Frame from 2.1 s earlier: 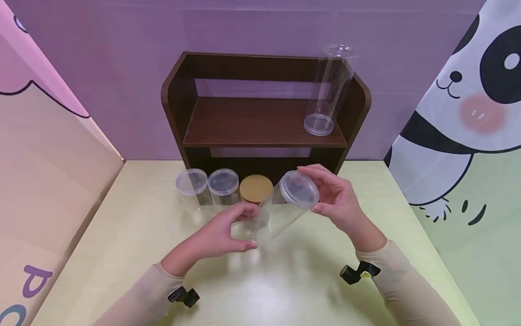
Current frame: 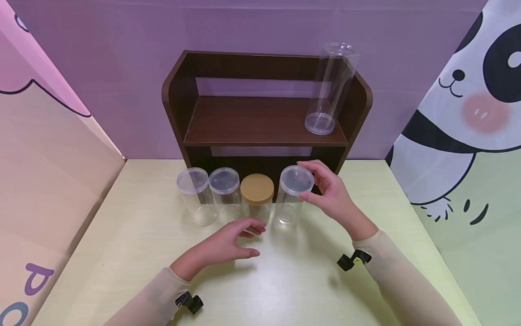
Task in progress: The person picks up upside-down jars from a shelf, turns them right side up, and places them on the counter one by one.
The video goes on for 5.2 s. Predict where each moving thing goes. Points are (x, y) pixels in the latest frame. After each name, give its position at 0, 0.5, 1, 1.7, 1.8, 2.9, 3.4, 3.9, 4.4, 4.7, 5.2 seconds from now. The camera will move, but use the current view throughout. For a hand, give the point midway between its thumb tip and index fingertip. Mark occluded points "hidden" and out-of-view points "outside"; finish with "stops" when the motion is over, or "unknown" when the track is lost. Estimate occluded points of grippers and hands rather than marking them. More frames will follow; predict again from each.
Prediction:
left hand: (256, 238) (256, 239) (256, 241) (256, 241) (256, 241) (247, 225) (204, 179) (173, 143) (173, 126) stops
right hand: (289, 180) (286, 178) (284, 180) (283, 180) (283, 180) (302, 184) (301, 186) (302, 187) (303, 187) (304, 186) (310, 163)

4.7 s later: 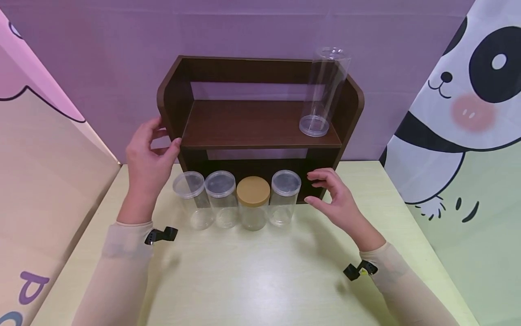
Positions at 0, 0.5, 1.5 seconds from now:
right hand: (299, 187) (305, 165) (310, 105)

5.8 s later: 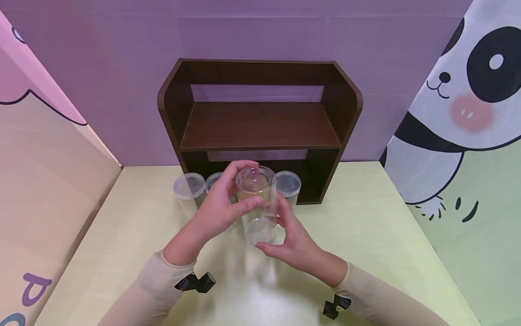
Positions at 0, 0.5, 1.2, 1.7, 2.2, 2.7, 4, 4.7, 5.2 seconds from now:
clear plastic jar with translucent lid: (259, 207) (259, 209) (252, 202) (256, 205) (258, 205) (262, 201) (276, 215) (273, 225) (281, 221)
left hand: (253, 180) (253, 184) (235, 179) (216, 194) (215, 204) (218, 204) (252, 235) (260, 240) (260, 237)
right hand: (257, 217) (254, 219) (262, 221) (279, 211) (287, 202) (293, 196) (282, 193) (270, 204) (277, 200)

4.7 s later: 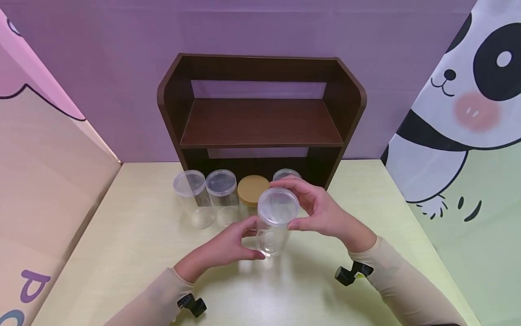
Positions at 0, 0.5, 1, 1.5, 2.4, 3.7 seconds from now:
clear plastic jar with translucent lid: (274, 224) (282, 220) (309, 205) (318, 192) (315, 193) (313, 195)
right hand: (271, 203) (278, 199) (305, 187) (317, 177) (314, 176) (311, 180)

